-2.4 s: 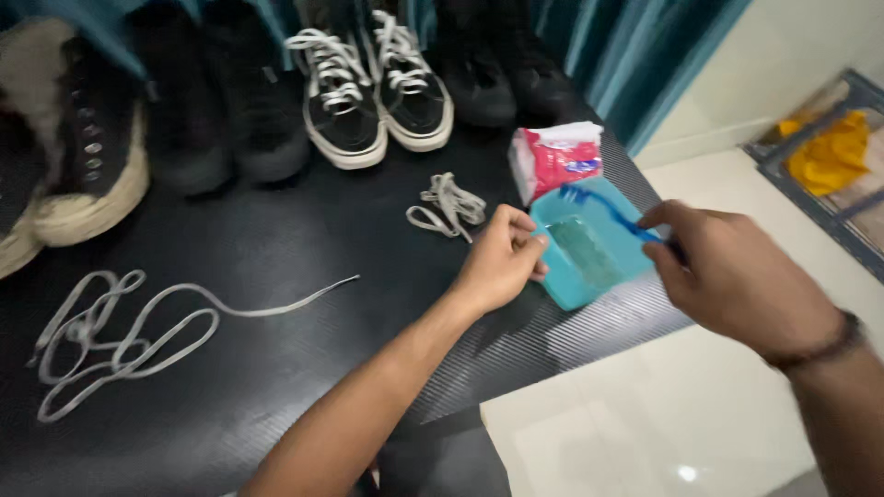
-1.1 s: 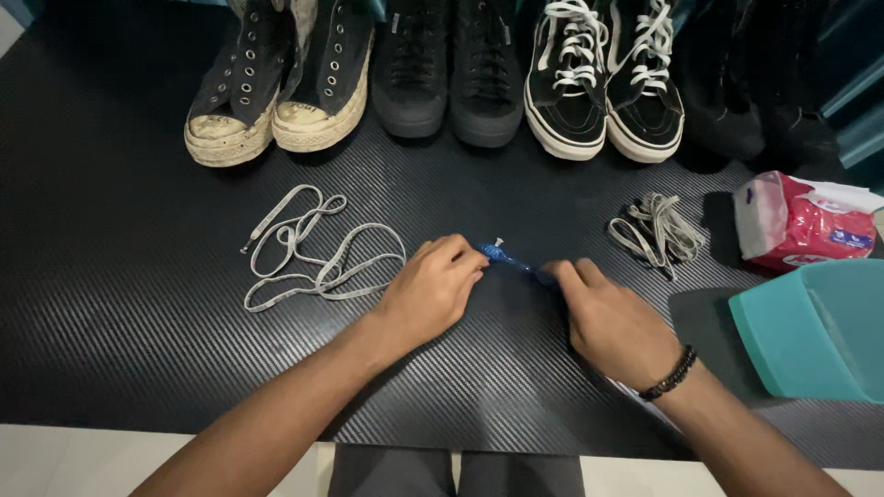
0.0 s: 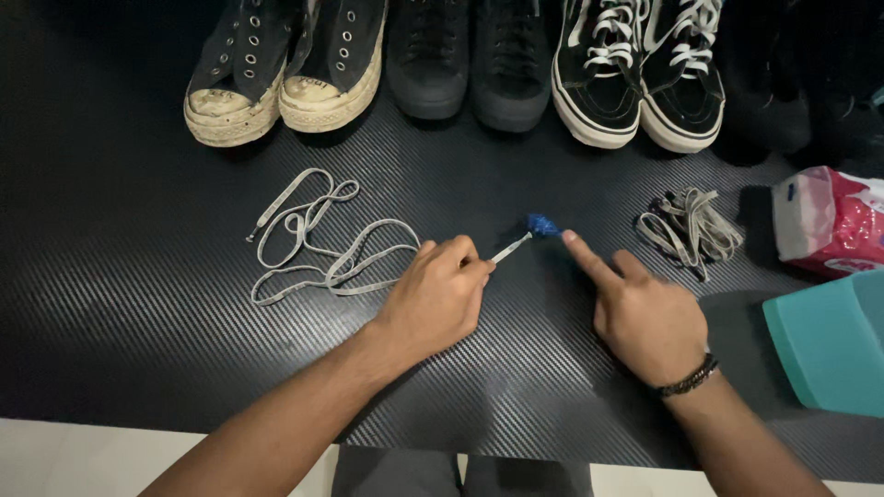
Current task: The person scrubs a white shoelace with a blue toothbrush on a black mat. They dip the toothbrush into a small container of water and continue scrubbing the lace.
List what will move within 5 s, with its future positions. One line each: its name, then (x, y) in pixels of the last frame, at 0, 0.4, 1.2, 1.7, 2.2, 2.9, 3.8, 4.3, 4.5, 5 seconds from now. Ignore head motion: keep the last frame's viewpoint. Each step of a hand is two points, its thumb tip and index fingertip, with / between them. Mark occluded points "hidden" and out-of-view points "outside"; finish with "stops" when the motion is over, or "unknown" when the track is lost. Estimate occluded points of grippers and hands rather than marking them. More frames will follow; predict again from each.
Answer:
blue toothbrush: (555, 232) (549, 241) (538, 246) (565, 230) (549, 244) (548, 241) (538, 243) (538, 251) (571, 227) (548, 240)
left hand: (484, 277)/(488, 276) (483, 278)/(488, 278) (486, 278)/(498, 266) (479, 280)/(499, 262) (477, 280)/(499, 263) (480, 282)/(503, 251) (481, 283)/(504, 254) (484, 285)/(501, 264) (482, 284)/(495, 271) (480, 281)/(500, 263)
right hand: (605, 292)/(566, 241) (598, 298)/(559, 251) (591, 294)/(552, 256) (611, 278)/(577, 239) (600, 289)/(558, 254) (594, 300)/(556, 244) (584, 298)/(546, 251) (581, 298)/(545, 259) (611, 282)/(581, 235) (591, 292)/(555, 246)

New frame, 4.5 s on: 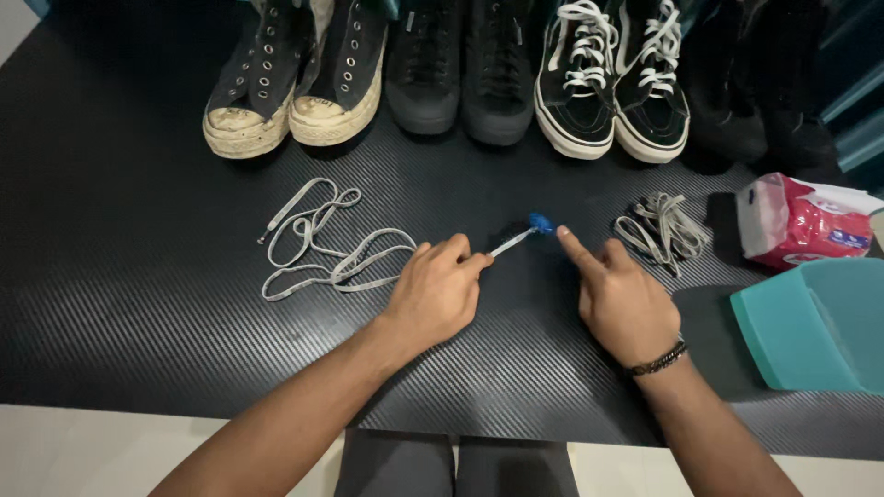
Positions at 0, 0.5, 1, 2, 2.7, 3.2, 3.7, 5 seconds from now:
blue toothbrush: (552, 228) (533, 240) (522, 252) (550, 233) (518, 253) (521, 251) (519, 251) (513, 257)
right hand: (590, 277)/(561, 235) (572, 286)/(539, 245) (563, 292)/(528, 257) (585, 281)/(556, 239) (560, 294)/(527, 258) (562, 290)/(527, 257) (562, 290)/(527, 255) (556, 294)/(521, 263)

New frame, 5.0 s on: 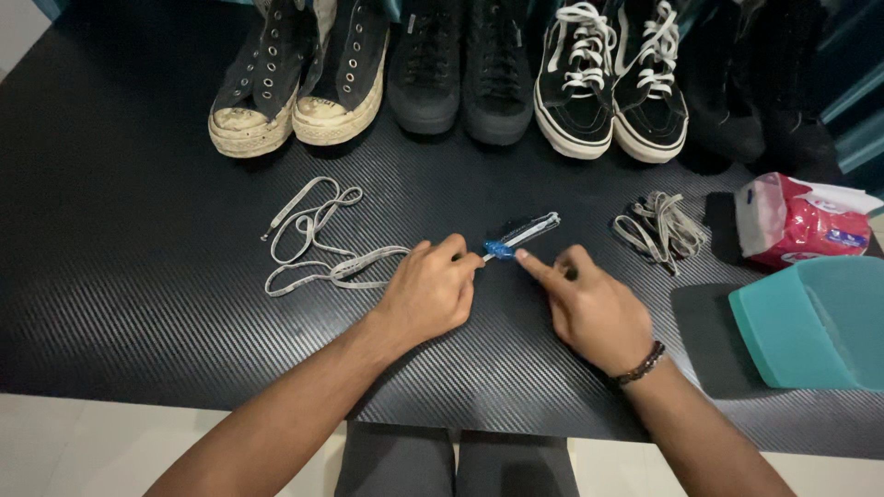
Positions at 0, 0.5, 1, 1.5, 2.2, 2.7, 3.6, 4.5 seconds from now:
blue toothbrush: (511, 254) (510, 254) (509, 257) (507, 255) (560, 227) (575, 223) (528, 241) (506, 259)
right hand: (553, 291)/(519, 261) (552, 292)/(519, 261) (552, 295)/(517, 265) (550, 292)/(516, 264) (593, 272)/(567, 233) (605, 266)/(581, 229) (568, 285)/(535, 249) (549, 296)/(515, 263)

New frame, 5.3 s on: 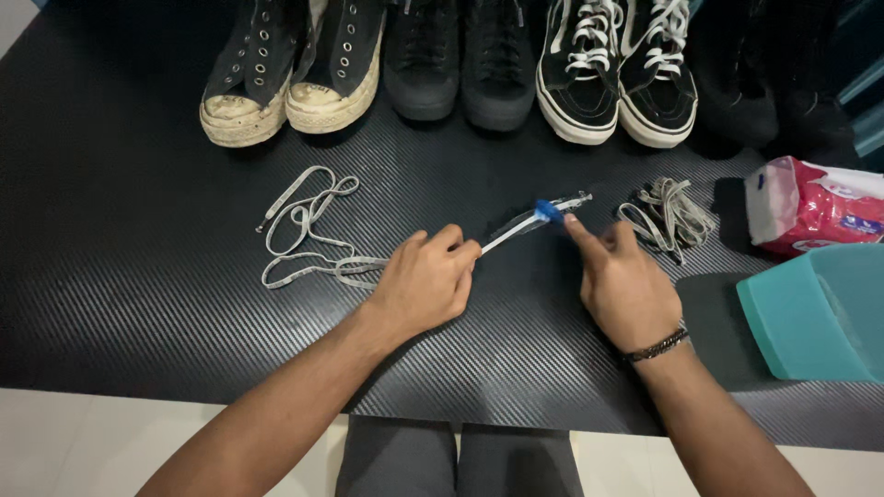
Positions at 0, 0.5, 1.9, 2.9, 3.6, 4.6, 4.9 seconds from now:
blue toothbrush: (559, 217) (562, 215) (535, 228) (546, 226) (533, 227) (508, 229) (532, 208)
left hand: (468, 269)/(470, 264) (466, 266)/(471, 263) (467, 266)/(470, 265) (468, 268)/(465, 266) (465, 263)/(470, 261) (466, 259)/(473, 241) (467, 261)/(475, 244)
right hand: (589, 262)/(564, 226) (593, 259)/(571, 222) (572, 270)/(542, 233) (584, 271)/(557, 236) (575, 275)/(546, 235) (548, 277)/(516, 238) (569, 257)/(542, 218)

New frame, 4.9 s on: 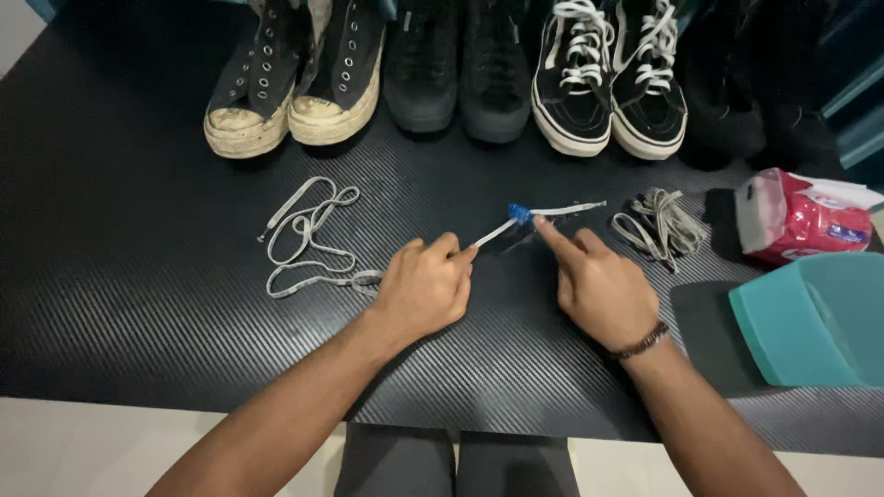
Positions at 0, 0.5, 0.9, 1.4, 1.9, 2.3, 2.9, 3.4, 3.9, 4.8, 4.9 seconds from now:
blue toothbrush: (530, 218) (509, 235) (520, 225) (524, 225) (520, 225) (544, 215) (516, 228) (521, 227) (520, 225) (535, 221) (509, 235)
right hand: (566, 266)/(540, 228) (550, 278)/(519, 240) (559, 268)/(527, 232) (562, 272)/(529, 229) (561, 268)/(529, 229) (579, 260)/(549, 218) (556, 273)/(525, 236) (558, 270)/(527, 236) (558, 270)/(527, 235) (568, 267)/(538, 228) (550, 277)/(515, 240)

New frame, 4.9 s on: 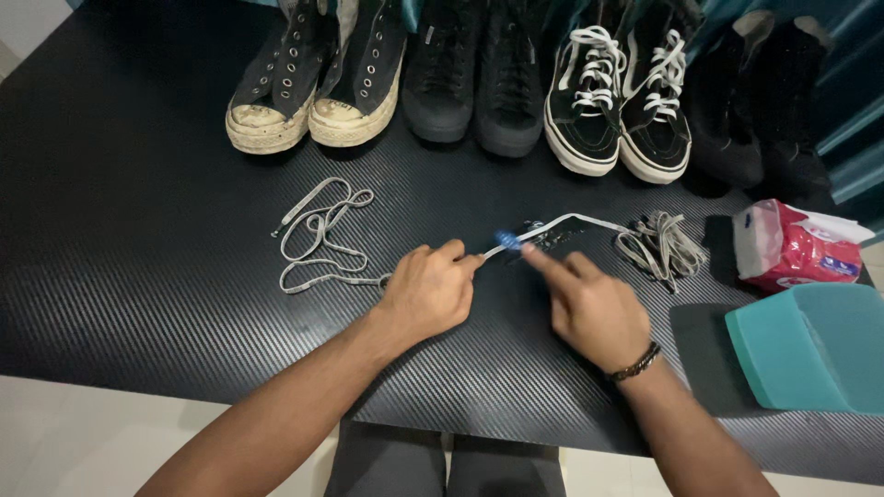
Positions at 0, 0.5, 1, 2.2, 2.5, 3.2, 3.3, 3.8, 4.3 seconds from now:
blue toothbrush: (519, 246) (519, 249) (515, 250) (530, 248) (528, 243) (514, 253) (545, 238) (528, 245) (508, 255)
right hand: (558, 290)/(525, 251) (558, 292)/(526, 256) (556, 293)/(522, 257) (568, 290)/(536, 255) (564, 292)/(535, 252) (554, 290)/(520, 258) (579, 284)/(550, 244) (564, 284)/(534, 252) (549, 297)/(515, 263)

